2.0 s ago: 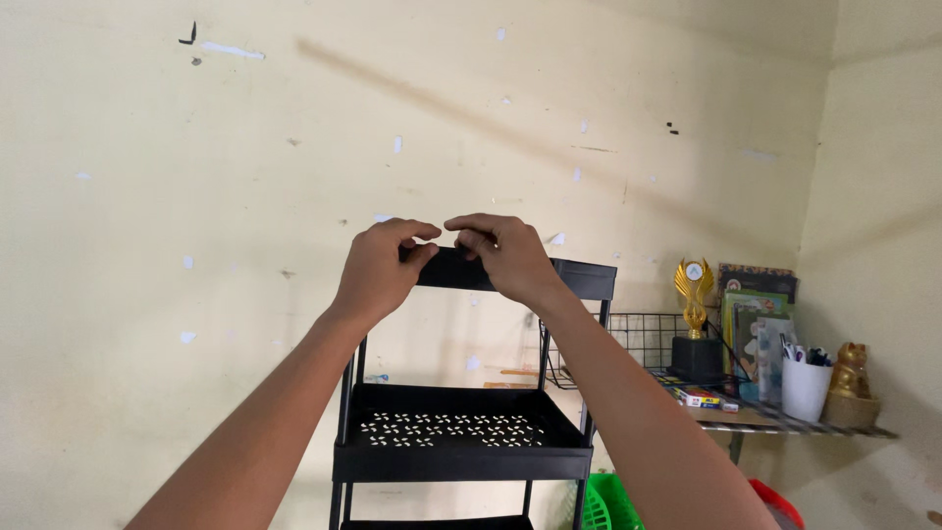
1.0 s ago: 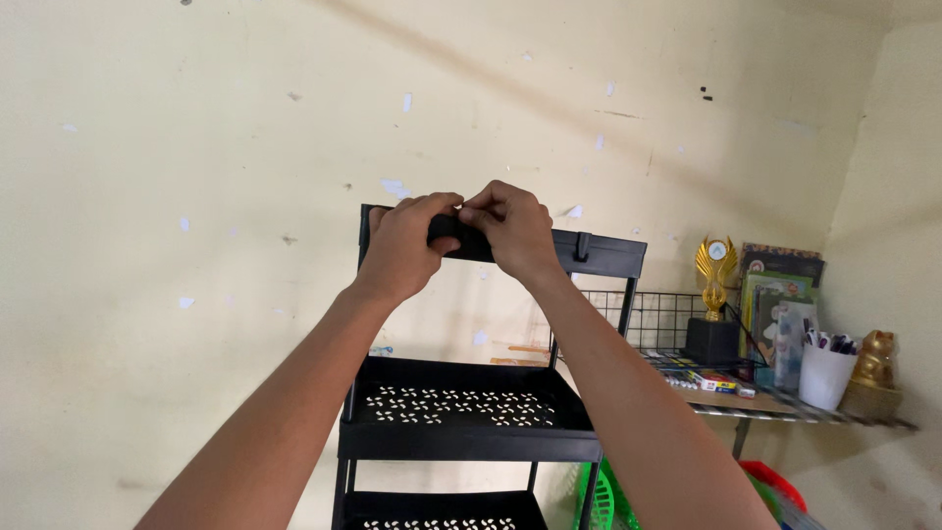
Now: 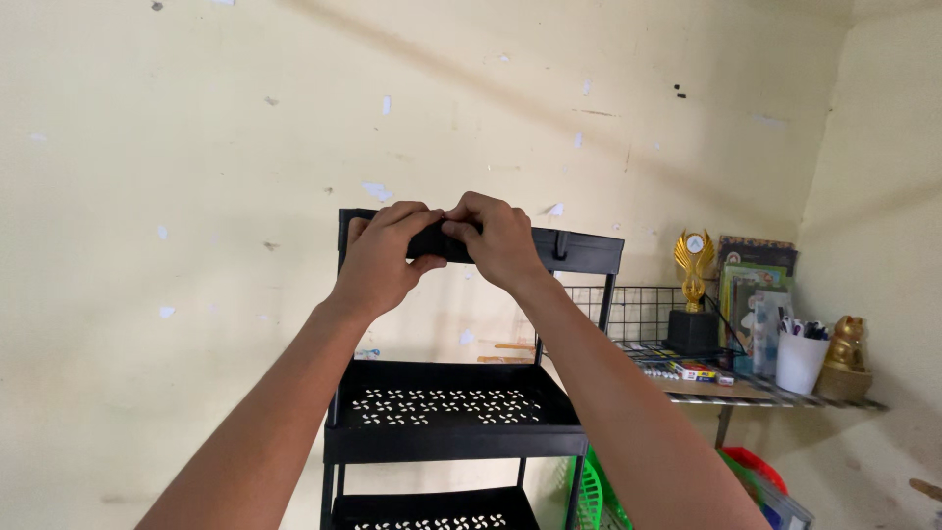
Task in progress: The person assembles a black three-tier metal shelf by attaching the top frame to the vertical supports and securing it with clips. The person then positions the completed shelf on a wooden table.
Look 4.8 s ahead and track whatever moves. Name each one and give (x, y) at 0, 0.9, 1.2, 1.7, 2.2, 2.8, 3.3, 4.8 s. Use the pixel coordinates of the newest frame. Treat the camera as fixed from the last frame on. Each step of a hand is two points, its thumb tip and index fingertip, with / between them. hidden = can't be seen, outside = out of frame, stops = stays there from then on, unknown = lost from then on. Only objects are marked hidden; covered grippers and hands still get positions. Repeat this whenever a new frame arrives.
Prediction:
black tiered shelf cart: (453, 409) (457, 416) (457, 416) (459, 424) (459, 422) (468, 416) (459, 416) (459, 389)
left hand: (442, 266)/(441, 217) (439, 268)/(444, 217) (436, 268)/(443, 220) (420, 270)/(419, 213) (392, 258)/(388, 217) (352, 285)/(344, 202) (340, 280)/(341, 208) (383, 258)/(384, 217)
right hand: (450, 226)/(453, 222) (549, 280)/(565, 229) (554, 275)/(564, 228) (595, 285)/(615, 235) (608, 281)/(613, 237) (618, 304)/(639, 234) (608, 300)/(621, 240) (547, 272)/(571, 238)

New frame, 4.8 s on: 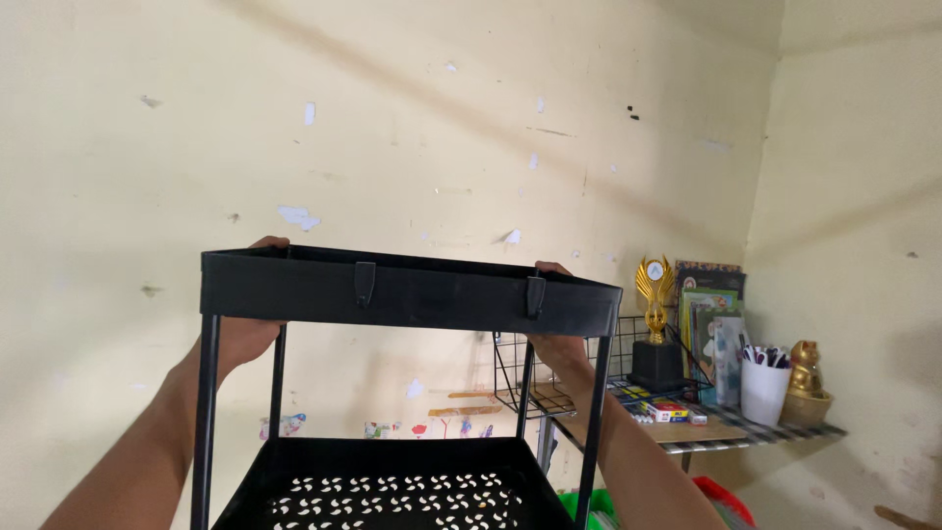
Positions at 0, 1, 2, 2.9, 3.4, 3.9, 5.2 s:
black tiered shelf cart: (400, 478) (397, 512) outside outside (397, 518) outside (393, 471)
left hand: (293, 300)/(292, 244) (195, 447)/(181, 354) (198, 404)/(222, 446) (156, 445)/(206, 454) (281, 424)/(252, 397) (261, 345)/(289, 362) (255, 323)/(273, 369)
right hand: (510, 311)/(539, 269) (620, 388)/(589, 350) (615, 386)/(602, 440) (652, 391)/(616, 435) (537, 392)/(545, 370) (530, 345)/(507, 361) (533, 334)/(521, 367)

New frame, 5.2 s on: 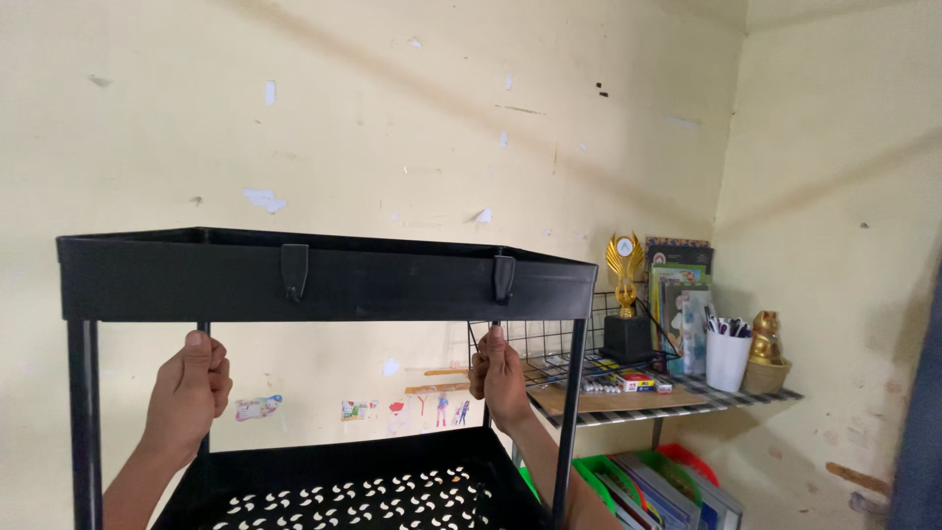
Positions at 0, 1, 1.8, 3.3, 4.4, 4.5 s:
black tiered shelf cart: (353, 478) outside outside (342, 516) (343, 492) (343, 487)
left hand: (195, 326)/(218, 375) outside outside outside outside outside
right hand: (501, 328)/(490, 362) outside outside outside/(468, 521) (473, 520)/(465, 515) (475, 528)/(463, 524)

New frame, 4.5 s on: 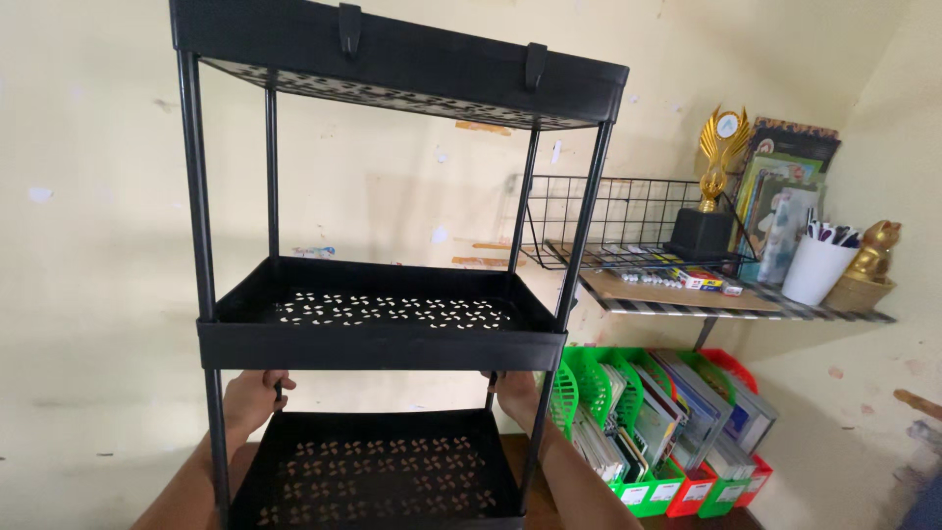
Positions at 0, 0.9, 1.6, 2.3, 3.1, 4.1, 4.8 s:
black tiered shelf cart: (386, 318) (378, 329) (381, 367) (365, 436) (362, 457) (348, 463) (358, 442)
left hand: (281, 373)/(287, 382) (275, 363)/(282, 365) outside outside outside outside outside
right hand: (499, 369)/(488, 366) (495, 380)/(491, 378) (521, 529)/(506, 520) outside outside outside outside

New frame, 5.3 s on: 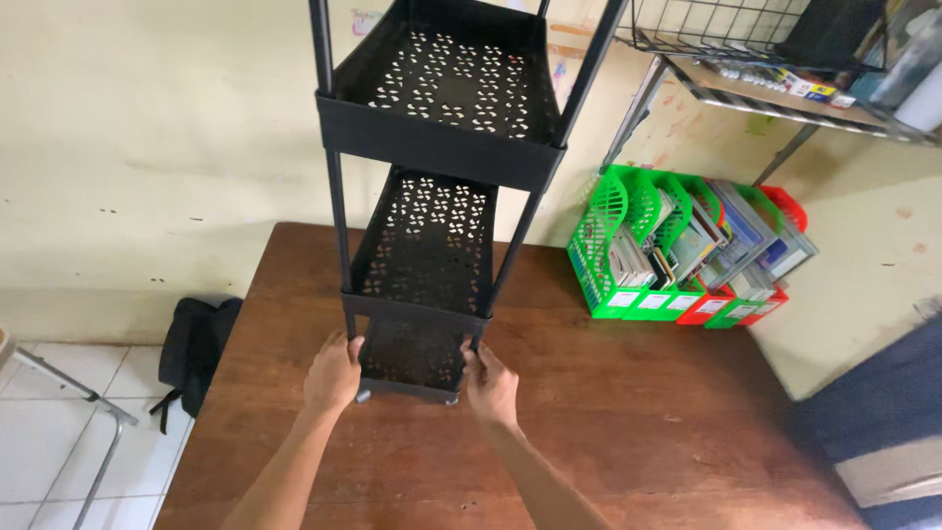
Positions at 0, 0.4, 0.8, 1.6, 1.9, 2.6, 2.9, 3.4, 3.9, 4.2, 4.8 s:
black tiered shelf cart: (434, 206) (417, 209) (434, 190) (429, 172) (426, 186) (421, 187) (387, 206) (386, 206) (384, 198) (408, 199) (447, 218)
left hand: (359, 338)/(354, 336) (417, 404)/(396, 371) (348, 335)/(354, 329) (332, 318)/(338, 303) (331, 311)/(337, 301) (375, 330)/(369, 318) (420, 377)/(413, 358) (346, 374)/(344, 353) (329, 343)/(331, 331) (320, 313)/(322, 305) (305, 302)/(303, 279)
right hand: (470, 354)/(469, 344) (417, 434)/(418, 398) (527, 322)/(553, 300) (520, 296)/(534, 281) (525, 289)/(524, 284) (498, 344)/(498, 339) (494, 346)/(496, 323) (458, 348)/(457, 342) (448, 342)/(443, 336) (420, 372)/(421, 366) (502, 343)/(505, 346)

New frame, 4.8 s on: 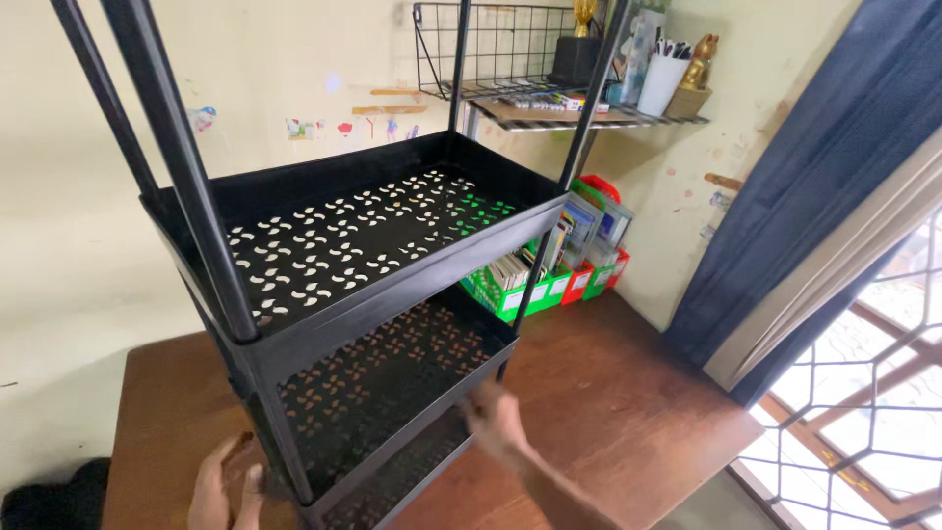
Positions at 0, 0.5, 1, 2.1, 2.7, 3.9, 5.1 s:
black tiered shelf cart: (375, 309) (359, 281) (390, 244) (362, 267) (373, 276) (643, 273) (787, 272)
left hand: (255, 462)/(233, 436) (310, 346)/(153, 236) (197, 158)/(66, 29) (169, 319)/(201, 334) (188, 316)/(224, 336) (602, 303)/(600, 316) (729, 255)/(717, 275)
right hand: (465, 400)/(469, 401) (593, 190)/(591, 194) (622, 13)/outside (526, 277)/(515, 298) (538, 292)/(523, 312) (769, 275)/(747, 291) (920, 310)/(889, 328)

